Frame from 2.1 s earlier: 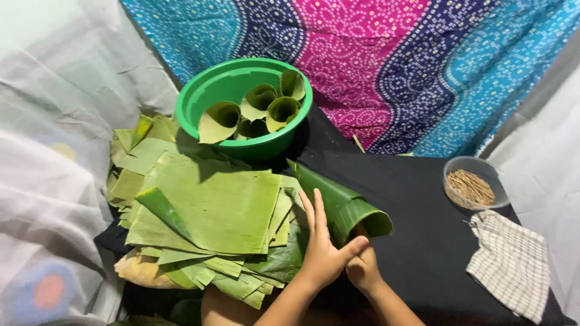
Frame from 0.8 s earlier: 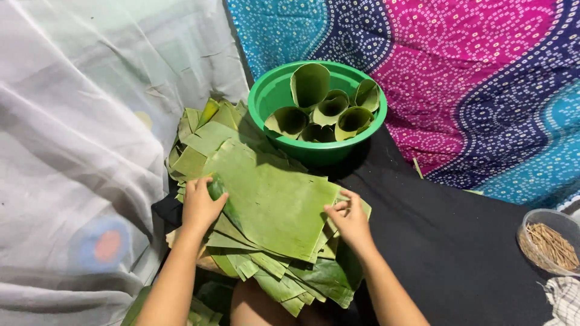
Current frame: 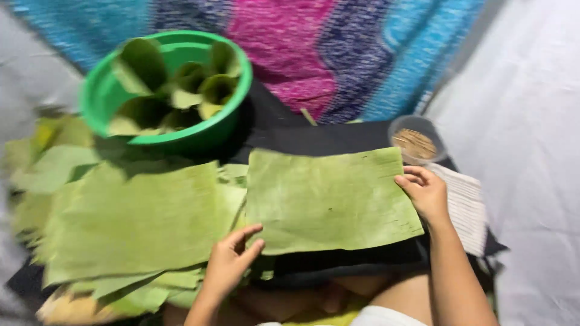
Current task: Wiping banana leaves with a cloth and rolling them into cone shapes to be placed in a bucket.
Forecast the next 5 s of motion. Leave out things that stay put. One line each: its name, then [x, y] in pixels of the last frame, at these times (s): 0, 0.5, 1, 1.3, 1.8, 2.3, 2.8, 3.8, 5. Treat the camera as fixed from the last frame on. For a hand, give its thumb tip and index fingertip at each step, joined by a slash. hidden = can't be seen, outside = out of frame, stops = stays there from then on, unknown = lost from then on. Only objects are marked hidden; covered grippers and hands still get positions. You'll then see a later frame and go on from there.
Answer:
banana leaf with a yellowed edge: [331, 201] [349, 223] [356, 216] [352, 214] [335, 220] [348, 220] [351, 211] [345, 225] [336, 219]
white checkered cloth: [462, 206] [441, 200] [315, 215] [308, 219] [362, 197] [389, 219] [461, 213] [462, 224] [370, 195]
left hand: [260, 246]/[261, 231] [289, 268]/[281, 229] [293, 265]/[273, 222] [289, 266]/[271, 222] [290, 268]/[273, 222] [290, 271]/[273, 225] [291, 263]/[295, 254] [288, 256]/[272, 216] [293, 256]/[270, 213]
right hand: [399, 181]/[402, 172] [441, 206]/[440, 200] [324, 215]/[316, 205] [284, 235]/[284, 203] [353, 198]/[351, 183] [364, 225]/[363, 201] [423, 254]/[400, 227] [424, 209]/[448, 190] [359, 186]/[359, 177]

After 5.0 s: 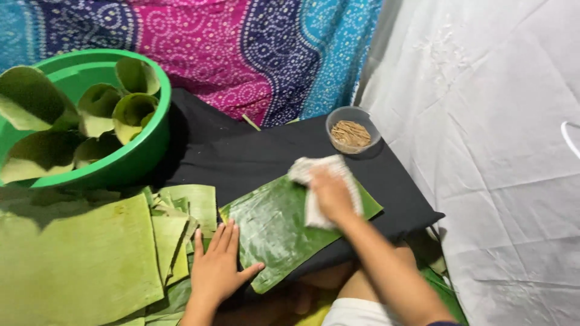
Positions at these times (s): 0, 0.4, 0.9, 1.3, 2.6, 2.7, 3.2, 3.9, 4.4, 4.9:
banana leaf with a yellowed edge: [292, 222] [296, 221] [296, 210] [315, 207] [293, 222] [298, 228] [297, 229] [292, 233] [300, 223] [302, 225]
white checkered cloth: [326, 188] [336, 218] [406, 189] [407, 198] stops
left hand: [262, 265]/[231, 227] [264, 269]/[232, 230] [269, 283]/[268, 250] [237, 251]/[253, 225] [294, 272]/[286, 215] [279, 262]/[280, 216] [263, 275]/[288, 265] [272, 270]/[292, 267] [288, 266]/[270, 232] [268, 252]/[290, 260]
right hand: [315, 181]/[314, 172] [310, 215]/[308, 196] [383, 188]/[384, 181] [374, 182]/[374, 172] [314, 246]/[299, 238] [315, 250]/[298, 246] [329, 223]/[308, 225] [311, 264]/[289, 213] [315, 243]/[300, 193] [317, 204]/[304, 216]

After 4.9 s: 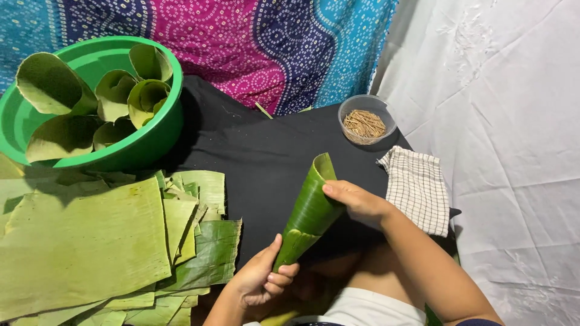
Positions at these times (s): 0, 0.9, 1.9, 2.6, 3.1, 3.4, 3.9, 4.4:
banana leaf with a yellowed edge: [311, 210] [321, 170] [315, 120] [310, 116] [311, 113] [311, 113] [316, 114] [319, 113]
left hand: [277, 235]/[298, 244] [289, 211]/[304, 210] [328, 151]/[329, 142] [326, 149]/[325, 138] [326, 152]/[325, 140] [325, 154]/[326, 143] stops
right hand: [326, 189]/[313, 201] [368, 145]/[356, 148] [354, 131]/[349, 130] [337, 136]/[338, 132] [337, 139]/[338, 136] [335, 139]/[337, 137] [338, 142]/[336, 141] [332, 147]/[333, 148]

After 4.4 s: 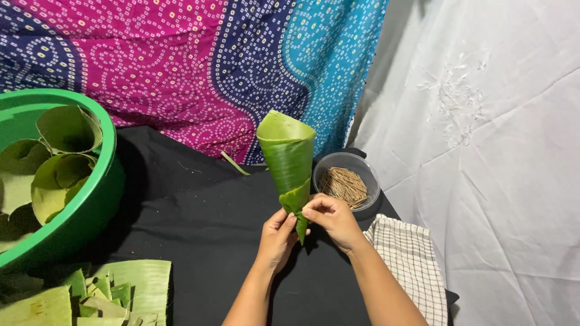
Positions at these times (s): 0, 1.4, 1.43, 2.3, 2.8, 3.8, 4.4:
banana leaf with a yellowed edge: [290, 168] [289, 206] [288, 209] [254, 262] [244, 298] [254, 287] outside
small wooden pin: [300, 213] hidden hidden outside hidden hidden hidden
left hand: [293, 216]/[302, 206] [255, 263]/[278, 273] [252, 267]/[276, 282] outside/[239, 301] outside/[188, 303] [170, 309]/[184, 289] [167, 324]/[185, 291]
right hand: [305, 213]/[306, 214] [295, 250]/[287, 204] [293, 255]/[285, 208] [269, 301]/[306, 233] [291, 305]/[302, 314] [281, 322]/[279, 316] [297, 316]/[268, 313]

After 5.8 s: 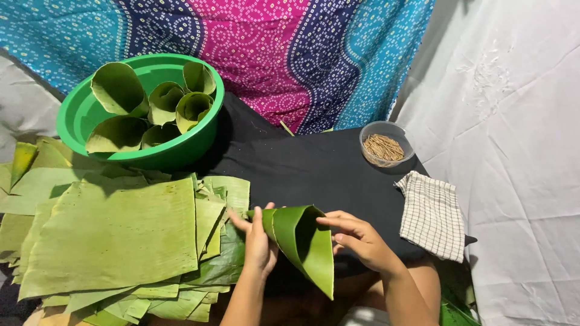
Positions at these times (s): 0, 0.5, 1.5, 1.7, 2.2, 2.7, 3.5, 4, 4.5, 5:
banana leaf with a yellowed edge: [297, 237] [312, 189] [302, 214] [301, 207] [329, 210] [327, 190] [308, 196] [303, 185] [283, 174] [330, 175]
left hand: [257, 211]/[226, 213] [298, 246]/[309, 221] [278, 228]/[285, 205] [288, 225]/[298, 206] [309, 231]/[303, 200] [271, 220]/[265, 205] [291, 236]/[289, 211] [254, 212]/[295, 215] [279, 221]/[301, 220] [307, 233]/[303, 212]
right hand: [336, 238]/[319, 223] [337, 198]/[340, 174] [332, 195]/[320, 194] [338, 191]/[324, 200] [354, 200]/[347, 208] [355, 210]/[350, 205] [338, 195]/[333, 172] [301, 217]/[306, 186] [273, 217]/[302, 181] [328, 208]/[304, 176]

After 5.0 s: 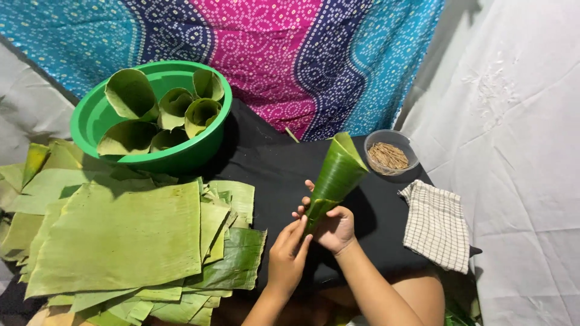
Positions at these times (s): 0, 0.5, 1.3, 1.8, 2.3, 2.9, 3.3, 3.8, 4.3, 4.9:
banana leaf with a yellowed edge: [333, 181] [349, 187] [314, 249] [321, 230] [304, 177] [301, 182] [252, 124] [191, 105] [182, 96] [167, 108]
left hand: [310, 239]/[306, 218] [283, 234]/[284, 224] [283, 206]/[290, 196] [283, 214]/[292, 205] [292, 230]/[295, 213] [270, 221]/[258, 199] [252, 146]/[210, 118] [177, 116]/[167, 101] [158, 109]/[154, 99] [138, 166]/[133, 151]
right hand: [331, 214]/[308, 182] [367, 193]/[358, 165] [327, 264]/[313, 252] [354, 221]/[318, 210] [330, 187]/[322, 170] [336, 187]/[341, 152] [253, 152]/[291, 108] [208, 111]/[205, 85] [199, 93]/[194, 65] [212, 162]/[205, 156]

